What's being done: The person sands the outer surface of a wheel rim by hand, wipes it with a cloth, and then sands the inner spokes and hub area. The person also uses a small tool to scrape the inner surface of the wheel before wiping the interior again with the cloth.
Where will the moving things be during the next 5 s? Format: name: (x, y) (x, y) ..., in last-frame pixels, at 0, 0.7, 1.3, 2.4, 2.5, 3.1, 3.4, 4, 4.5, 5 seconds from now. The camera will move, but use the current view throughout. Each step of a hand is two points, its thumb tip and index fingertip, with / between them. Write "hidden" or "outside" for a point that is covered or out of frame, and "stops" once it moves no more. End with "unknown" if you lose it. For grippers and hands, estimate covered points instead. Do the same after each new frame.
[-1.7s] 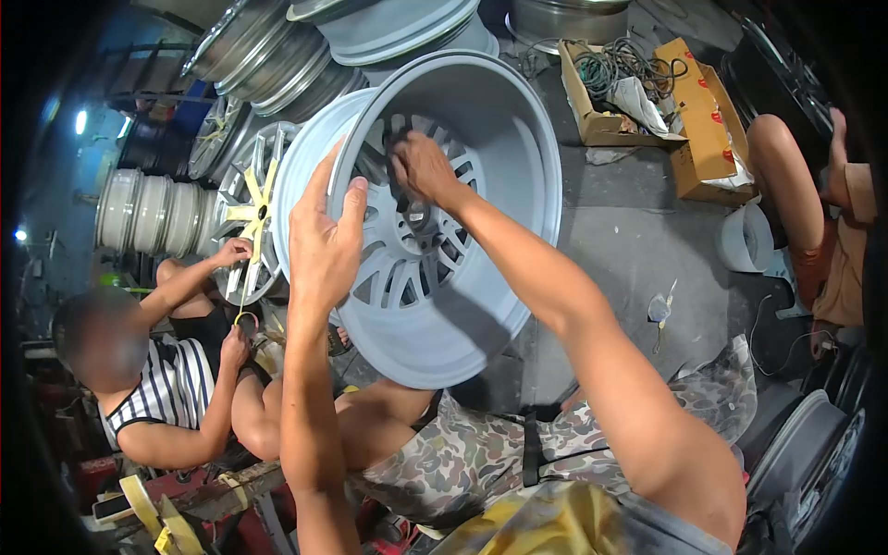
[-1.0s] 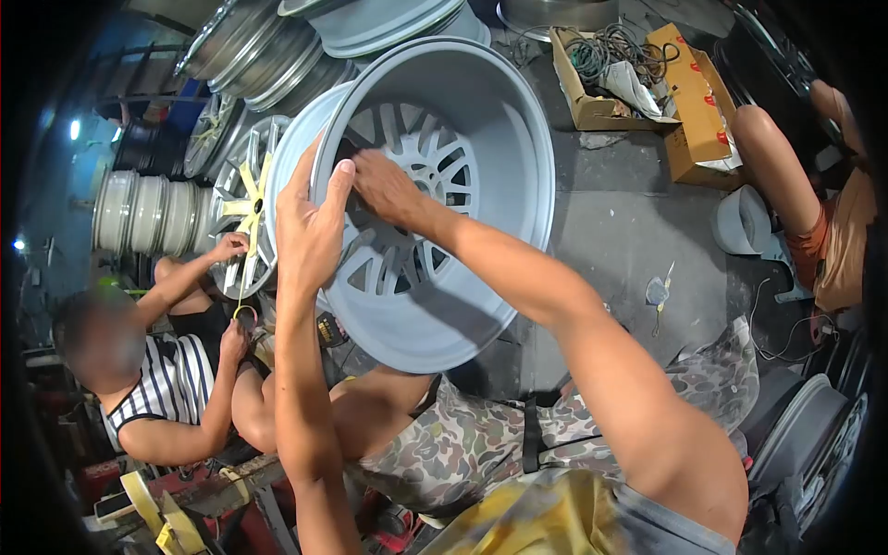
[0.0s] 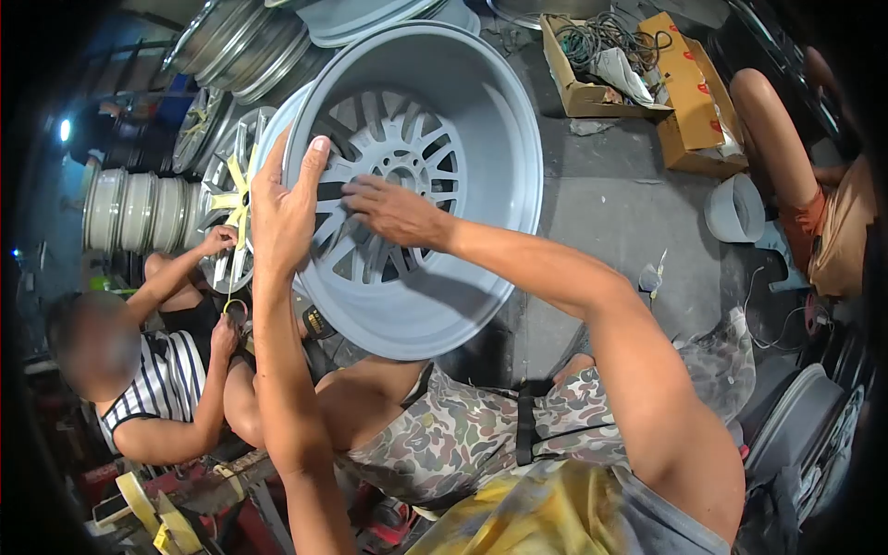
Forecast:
grey primed alloy wheel rim: (402, 189) (403, 179) (398, 172) (394, 180) (393, 182) (379, 191) (381, 197) (369, 205) (366, 214) (374, 210)
small dark sandpaper pad: (348, 197) (462, 147) (443, 171) (447, 201) (443, 202) (456, 225) (443, 245) (432, 269) (426, 259) (384, 245)
left hand: (327, 141)/(319, 124) (337, 148)/(320, 123) (338, 160)/(318, 130) (336, 164)/(318, 128) (335, 164)/(318, 128) (340, 167)/(325, 126) (345, 168)/(330, 127) (330, 161)/(317, 120) stops
right hand: (370, 223)/(364, 211) (463, 142)/(461, 140) (444, 166)/(438, 169) (449, 194)/(448, 192) (450, 198)/(444, 199) (451, 219)/(447, 212) (447, 257)/(442, 244) (429, 276)/(422, 272) (428, 259)/(424, 259) (383, 258)/(376, 245)

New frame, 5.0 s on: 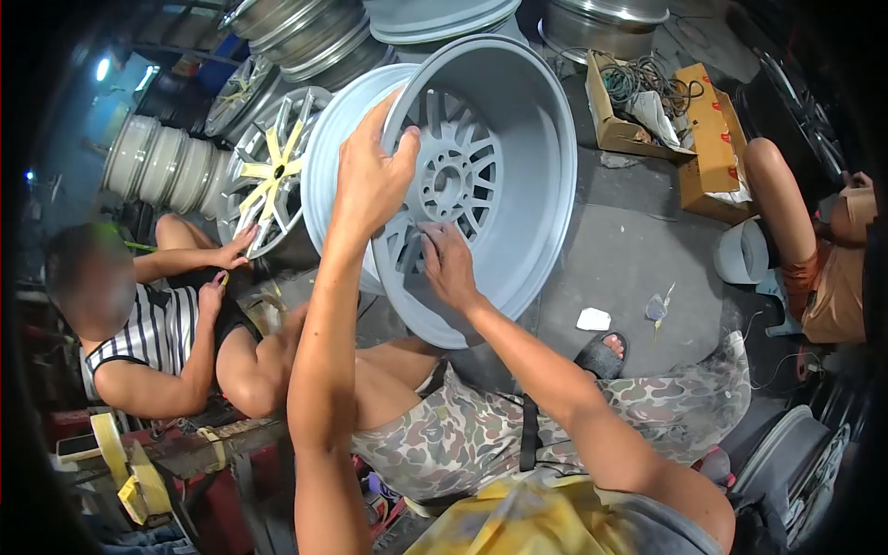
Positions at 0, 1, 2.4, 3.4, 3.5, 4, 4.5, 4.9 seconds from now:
grey primed alloy wheel rim: (444, 187) (450, 183) (434, 182) (462, 199) (465, 200) (464, 177) (457, 196) (449, 212)
small dark sandpaper pad: (426, 233) (373, 221) (414, 160) hidden hidden (526, 149) (478, 132) (550, 223)
left hand: (414, 126)/(399, 90) (395, 126)/(382, 87) (388, 131)/(375, 94) (413, 166)/(420, 107) (424, 175)/(435, 113) (430, 162)/(448, 103) (475, 151)/(469, 111) (453, 162)/(453, 113)
right hand: (423, 245)/(418, 232) (365, 233)/(361, 228) (425, 180)/(406, 173) (386, 210)/(377, 219) (386, 244)/(372, 234) (535, 174)/(528, 159) (482, 138)/(449, 139) (555, 248)/(543, 233)

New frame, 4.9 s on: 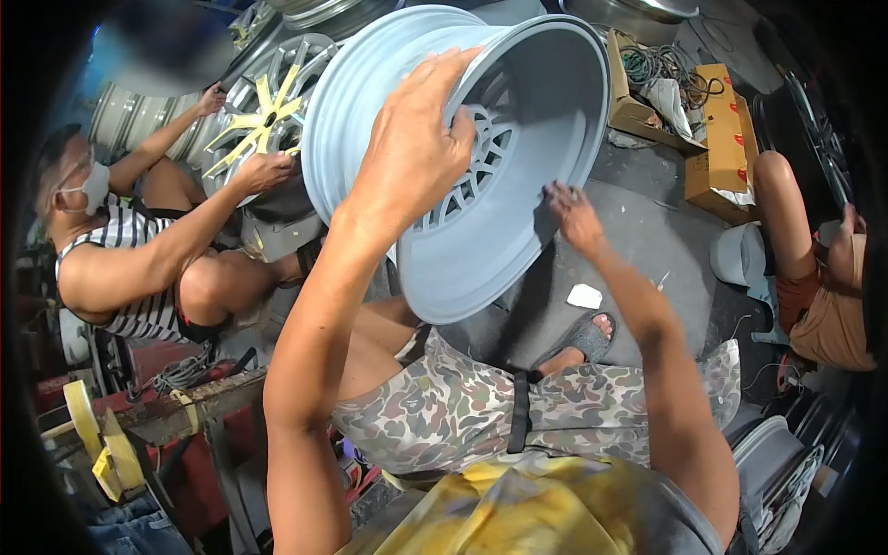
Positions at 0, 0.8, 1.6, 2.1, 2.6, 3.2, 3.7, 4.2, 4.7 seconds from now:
grey primed alloy wheel rim: (458, 155) (438, 154) (494, 165) (517, 158) (496, 182) (498, 245) (495, 193) (460, 148) (461, 125)
small dark sandpaper pad: (551, 193) (552, 195) (591, 294) (553, 294) (512, 335) (586, 338) (574, 270) (509, 242) (417, 239)
left hand: (469, 101)/(476, 49) (444, 98)/(459, 44) (658, 122)/(638, 96) (371, 163)/(375, 158) (381, 237)/(377, 228) (423, 140)/(388, 138) (595, 189)/(596, 104) (402, 113)/(421, 48) (412, 79)/(443, 17)
right hand: (554, 219)/(542, 201) (553, 211)/(547, 195) (625, 273)/(615, 265) (566, 297)/(566, 288) (499, 339)/(511, 320) (611, 307)/(582, 278) (600, 241)/(578, 229) (516, 250)/(504, 240) (412, 236)/(416, 238)

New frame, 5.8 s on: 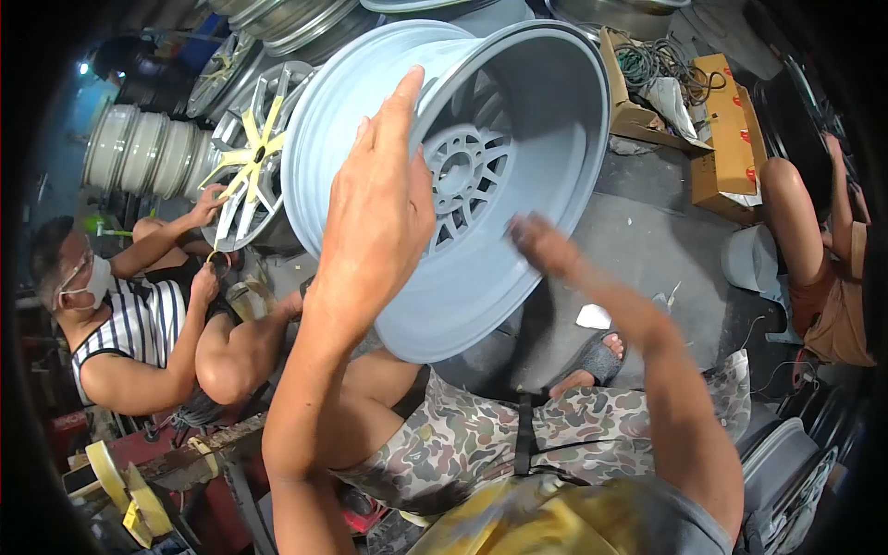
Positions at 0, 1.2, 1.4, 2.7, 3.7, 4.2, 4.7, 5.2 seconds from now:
grey primed alloy wheel rim: (447, 178) (457, 188) (456, 194) (447, 207) (427, 213) (410, 213) (392, 206) (395, 206)
small dark sandpaper pad: (516, 232) (491, 312) (587, 141) (465, 95) (428, 337) (473, 279) (524, 210) (490, 235)
left hand: (410, 150)/(419, 69) (413, 146)/(420, 77) (391, 157)/(416, 77) (390, 93)/(415, 76) (426, 104)/(422, 74) (390, 102)/(390, 75) (375, 113)/(377, 81) (376, 107)/(382, 84)
right hand: (522, 249)/(507, 233) (506, 310)/(491, 300) (595, 174)/(587, 161) (492, 98)/(470, 73) (431, 340)/(420, 324) (476, 278)/(464, 270) (529, 203)/(521, 188) (353, 213)/(357, 225)

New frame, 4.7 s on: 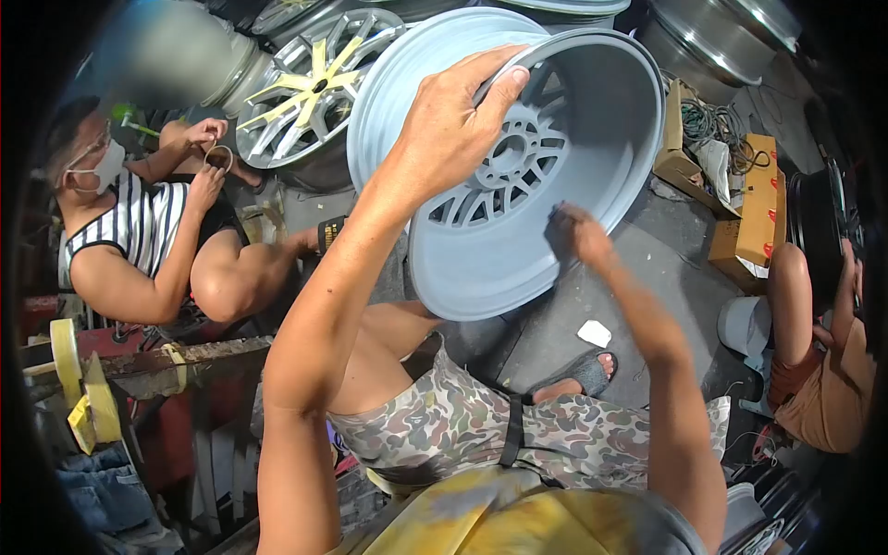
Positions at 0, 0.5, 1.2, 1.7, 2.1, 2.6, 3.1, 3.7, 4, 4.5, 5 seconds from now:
grey primed alloy wheel rim: (504, 157) (501, 158) (498, 160) (496, 176) (494, 178) (566, 181) (564, 189) (523, 271) (526, 242) (541, 202) (527, 150)
small dark sandpaper pad: (561, 216) (526, 229) (463, 253) (541, 254) (544, 284) (546, 337) (527, 345) (558, 361) (578, 372) (485, 281) (589, 170)
left hand: (532, 72)/(526, 49) (528, 68)/(527, 54) (537, 70)/(532, 50) (518, 94)/(523, 52) (601, 113)/(591, 76) (742, 176)/(725, 158) (435, 206)/(419, 211) (457, 154)/(433, 172) (655, 303)/(664, 224) (584, 193)/(613, 120) (470, 98)/(497, 51)
right hand: (566, 211)/(564, 196) (423, 161)/(419, 174) (466, 254)/(456, 244) (544, 263)/(534, 254) (451, 234)/(451, 219) (559, 337)/(543, 330) (515, 335)/(527, 324) (552, 376)/(556, 381) (584, 347)/(566, 339) (479, 283)/(466, 272) (587, 195)/(582, 182)

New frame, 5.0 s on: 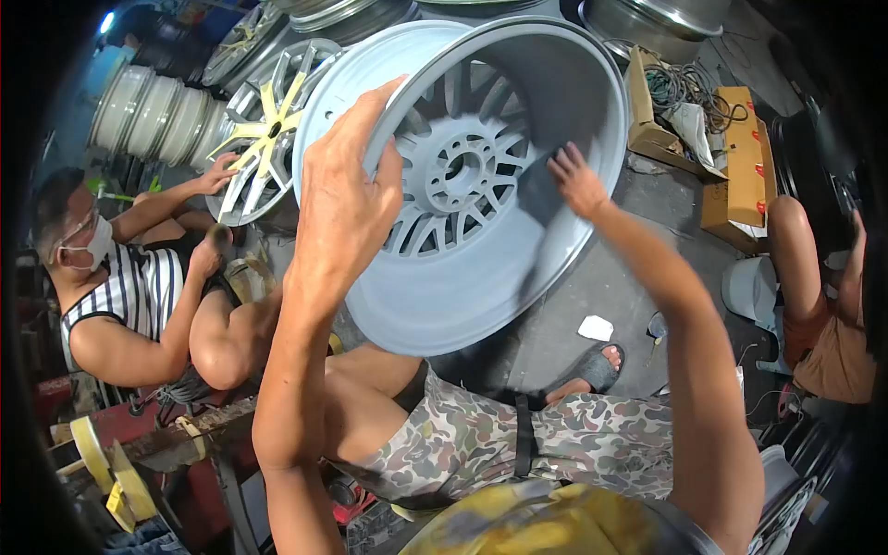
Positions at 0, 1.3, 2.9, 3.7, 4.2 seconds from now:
grey primed alloy wheel rim: (461, 180) (503, 164) (496, 188) (512, 180) (522, 207)
small dark sandpaper pad: (558, 162) (418, 288) (431, 288) (598, 155) (509, 107)
left hand: (388, 139)/(403, 78) (458, 137)/(464, 80) (474, 126)/(460, 77) (480, 116)/(461, 73) (497, 99)/(477, 68)
right hand: (560, 189)/(552, 175) (419, 299)/(410, 293) (437, 294)/(424, 280) (610, 187)/(591, 166) (550, 105)/(522, 104)

